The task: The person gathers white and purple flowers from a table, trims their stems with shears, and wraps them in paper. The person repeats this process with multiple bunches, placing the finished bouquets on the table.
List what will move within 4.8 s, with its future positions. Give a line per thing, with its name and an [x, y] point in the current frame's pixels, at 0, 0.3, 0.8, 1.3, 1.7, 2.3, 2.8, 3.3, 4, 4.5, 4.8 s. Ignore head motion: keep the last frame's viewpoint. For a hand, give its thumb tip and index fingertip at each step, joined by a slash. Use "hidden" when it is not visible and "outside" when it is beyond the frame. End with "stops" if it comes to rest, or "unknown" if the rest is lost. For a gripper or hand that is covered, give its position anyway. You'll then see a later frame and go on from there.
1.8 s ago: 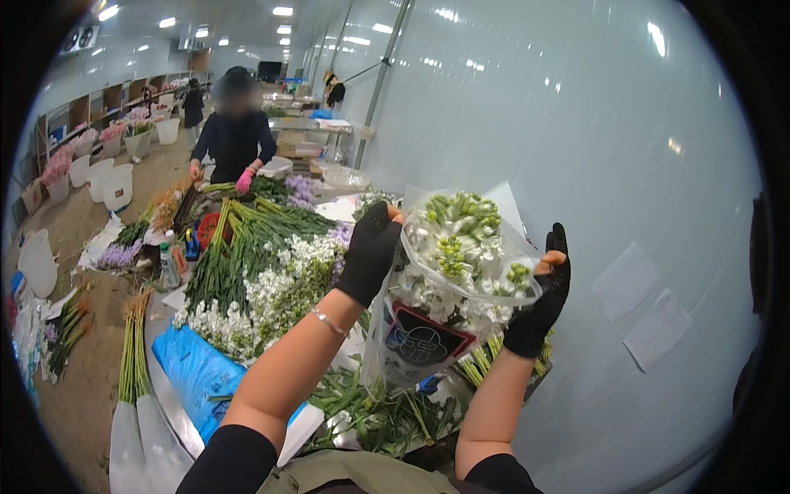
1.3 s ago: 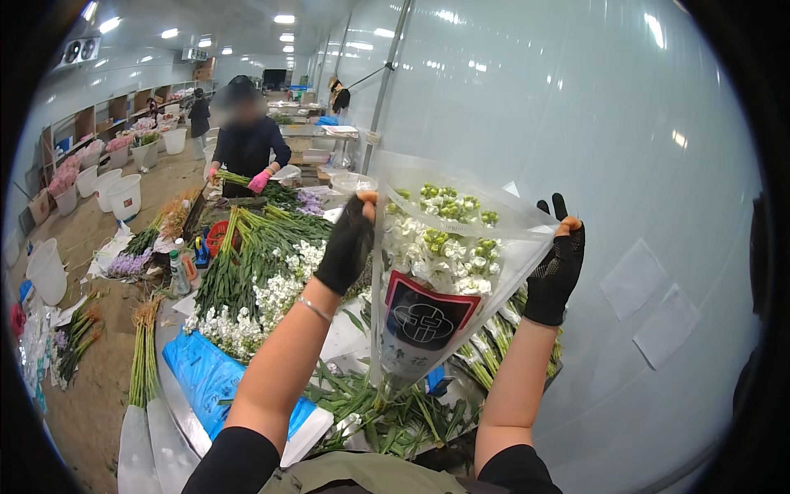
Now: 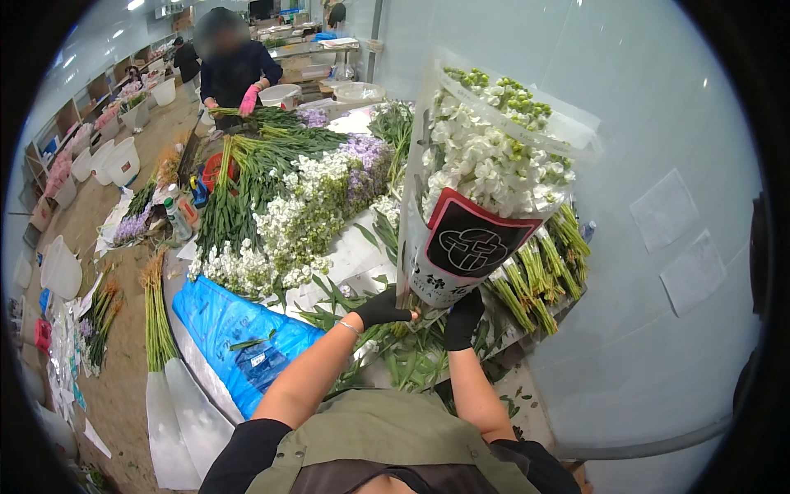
white flower bouquet in clear printed sleeve: [479, 222] [467, 219] [488, 224] [395, 201] [270, 295] [250, 352] [250, 350] [252, 350] [264, 351] [269, 359] [312, 358]
left hand: [416, 315]/[421, 299] [409, 292]/[410, 290] [421, 311]/[424, 296] [405, 318]/[400, 298] [359, 360]/[358, 344] [350, 375]/[355, 349] [339, 377]/[350, 346] [355, 354]/[354, 350] [370, 369]/[368, 367] [376, 371]/[373, 363] [404, 362]/[401, 357]
right hand: [464, 288]/[461, 280] [469, 285]/[463, 276] [473, 286]/[469, 272] [403, 331]/[433, 297] [363, 363]/[367, 332] [349, 372]/[341, 342] [370, 372]/[364, 347] [361, 370]/[360, 351] [380, 382]/[370, 371] [375, 380]/[377, 364] [456, 313]/[457, 311]

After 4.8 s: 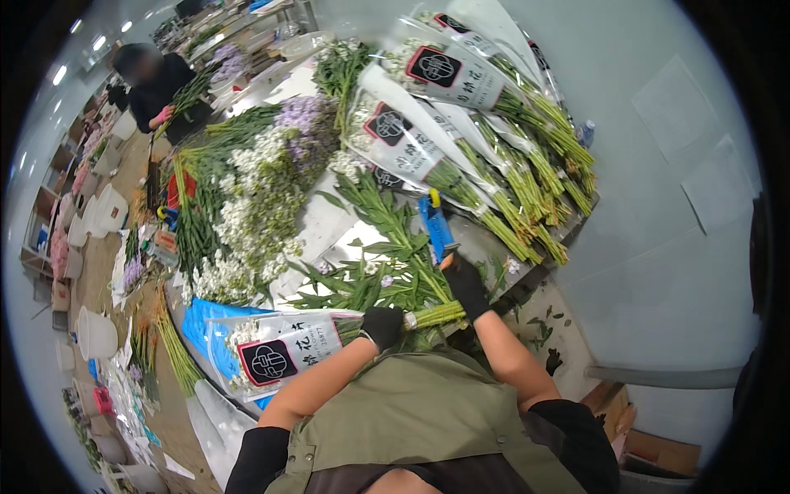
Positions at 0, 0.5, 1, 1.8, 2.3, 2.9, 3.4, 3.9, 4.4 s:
white flower bouquet in clear printed sleeve: [306, 346] [353, 312] [373, 300] [362, 291] [377, 309] [389, 191] [495, 25] [483, 52] [463, 42]
left hand: [400, 327]/[395, 322] [437, 294]/[428, 282] [450, 307]/[444, 291] [440, 281]/[435, 260] [456, 306]/[451, 299] [510, 276]/[532, 249] [317, 338]/[286, 323] [311, 360]/[296, 352] [281, 351]/[264, 342]
right hand: [442, 265]/[445, 261] [452, 272]/[451, 271] [455, 269]/[462, 237] [453, 284]/[449, 280] [483, 258]/[481, 229] [509, 259]/[520, 237] [564, 99]/[574, 83] [517, 145]/[520, 117] [418, 331]/[410, 300]

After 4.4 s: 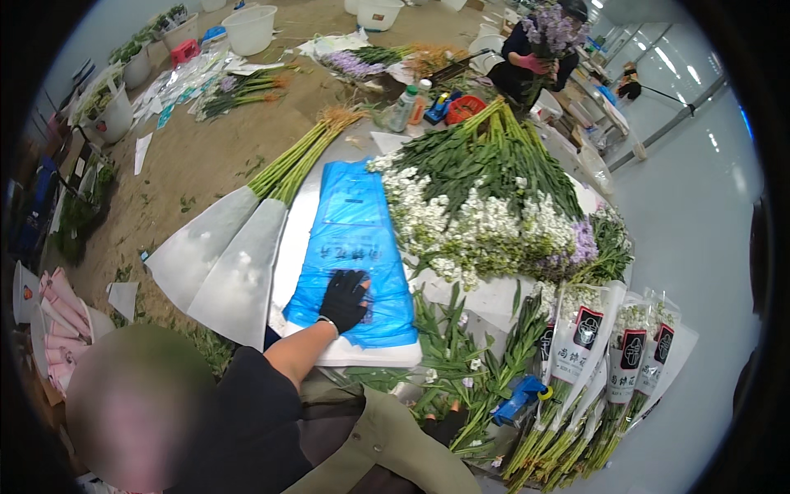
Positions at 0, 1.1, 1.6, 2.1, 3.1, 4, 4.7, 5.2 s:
leafy bunch of white flowers: hidden hidden hidden [520, 208] [511, 177] [551, 172] [555, 248] [382, 247]
left hand: [364, 303]/[368, 283] [317, 422]/[312, 424] [322, 421]/[330, 409] [352, 316]/[358, 296] [360, 299]/[361, 283] [356, 303]/[363, 283] [461, 261]/[498, 258] [348, 233]/[364, 231]
right hand: [430, 419]/[457, 403] [427, 370]/[434, 364] [423, 375]/[430, 368] [436, 381]/[440, 363] [519, 163]/[537, 170] [561, 154]/[570, 144] [543, 266]/[549, 251] [351, 357]/[345, 342]

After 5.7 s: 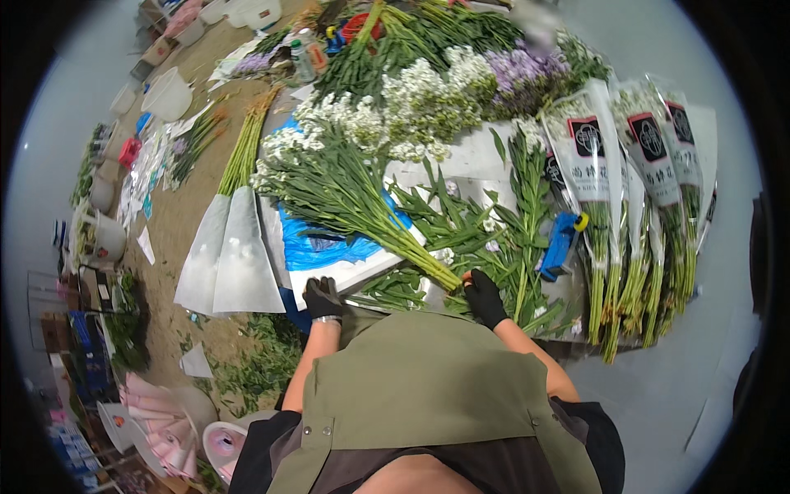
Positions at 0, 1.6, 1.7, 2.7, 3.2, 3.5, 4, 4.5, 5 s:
left hand: [310, 277]/[313, 279] [422, 259]/[421, 255] [425, 269]/[425, 261] [435, 257]/[434, 246] [420, 235]/[428, 236] [422, 241]/[436, 245] [421, 236]/[431, 240] [422, 233]/[432, 235] [415, 229]/[428, 230]
right hand: [467, 284]/[467, 278] [452, 284]/[455, 279] [455, 288]/[457, 283] [468, 292]/[472, 289] [475, 272]/[477, 269] [449, 279]/[448, 272] [482, 266]/[485, 262] [487, 309]/[489, 304] [493, 263]/[486, 267]

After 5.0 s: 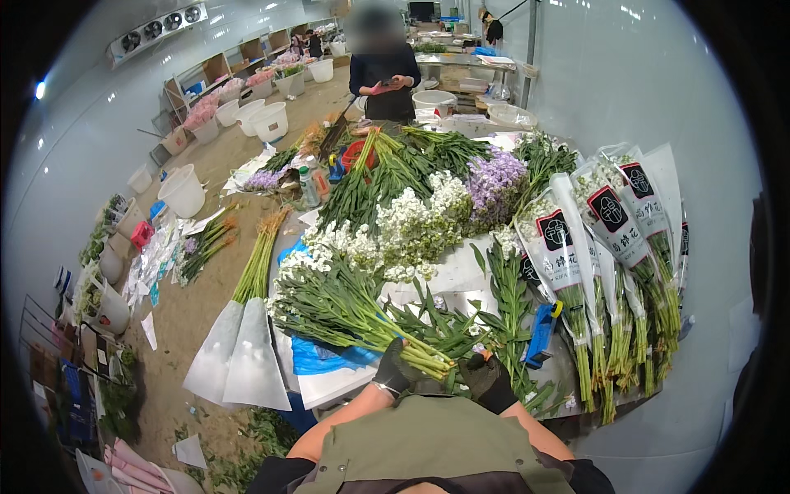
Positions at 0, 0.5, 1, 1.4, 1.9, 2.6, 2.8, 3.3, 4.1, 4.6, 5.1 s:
leafy bunch of white flowers: [343, 309] [340, 325] [338, 317] [332, 315] [346, 311] [345, 314] [345, 314] [339, 315] [344, 304] [343, 300] [339, 306]
single white flower stem: hidden hidden hidden [306, 323] [338, 299] [513, 159] [526, 154] hidden hidden hidden hidden
left hand: [403, 341]/[415, 341] [410, 371]/[418, 372] [388, 369]/[390, 370] [390, 365]/[387, 342] [380, 348]/[389, 319] [352, 377]/[352, 364] [350, 377]/[350, 366] [363, 384]/[364, 375] [370, 342]/[364, 332] [359, 328]/[357, 315] [357, 322]/[358, 309]
right hand: [474, 360]/[469, 365] [465, 351]/[469, 340] [414, 386]/[412, 375] [431, 376]/[432, 371] [453, 377]/[451, 377] [538, 245]/[537, 242] [532, 199]/[535, 188] [416, 372]/[418, 362] [426, 370]/[421, 355] [445, 360]/[442, 351] [457, 378]/[455, 371]

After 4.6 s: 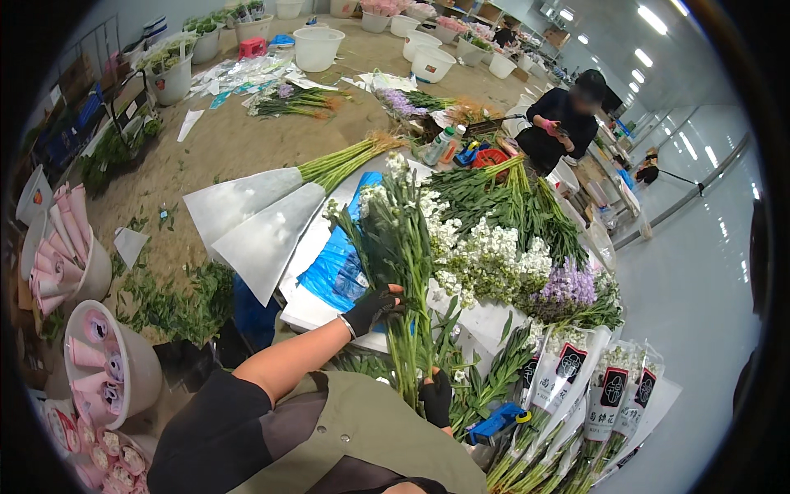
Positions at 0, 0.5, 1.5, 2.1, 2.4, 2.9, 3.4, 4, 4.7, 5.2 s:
leafy bunch of white flowers: [395, 259] [393, 263] [391, 274] [391, 274] [391, 268] [393, 271] [398, 277] [394, 271] [401, 274] [390, 267]
single white flower stem: [412, 247] [418, 252] [573, 304] hidden hidden hidden hidden hidden hidden hidden
single white flower stem: hidden hidden hidden hidden hidden [412, 253] [401, 271] [423, 265] [605, 312] hidden
left hand: [397, 298]/[400, 285] [412, 298]/[418, 287] [376, 325]/[381, 304] [369, 344]/[374, 338] [371, 355]/[377, 352] [373, 337]/[380, 332] [394, 307]/[404, 309] [407, 297]/[432, 295] [349, 320]/[357, 316] [374, 339]/[378, 344]
right hand: [426, 380]/[429, 371] [420, 401]/[423, 394] [516, 373]/[509, 370] [452, 368]/[453, 365] [406, 382]/[416, 377] [422, 390]/[422, 381] [419, 404]/[420, 400] [429, 410]/[431, 405] [578, 336]/[578, 331] [399, 382]/[409, 372]

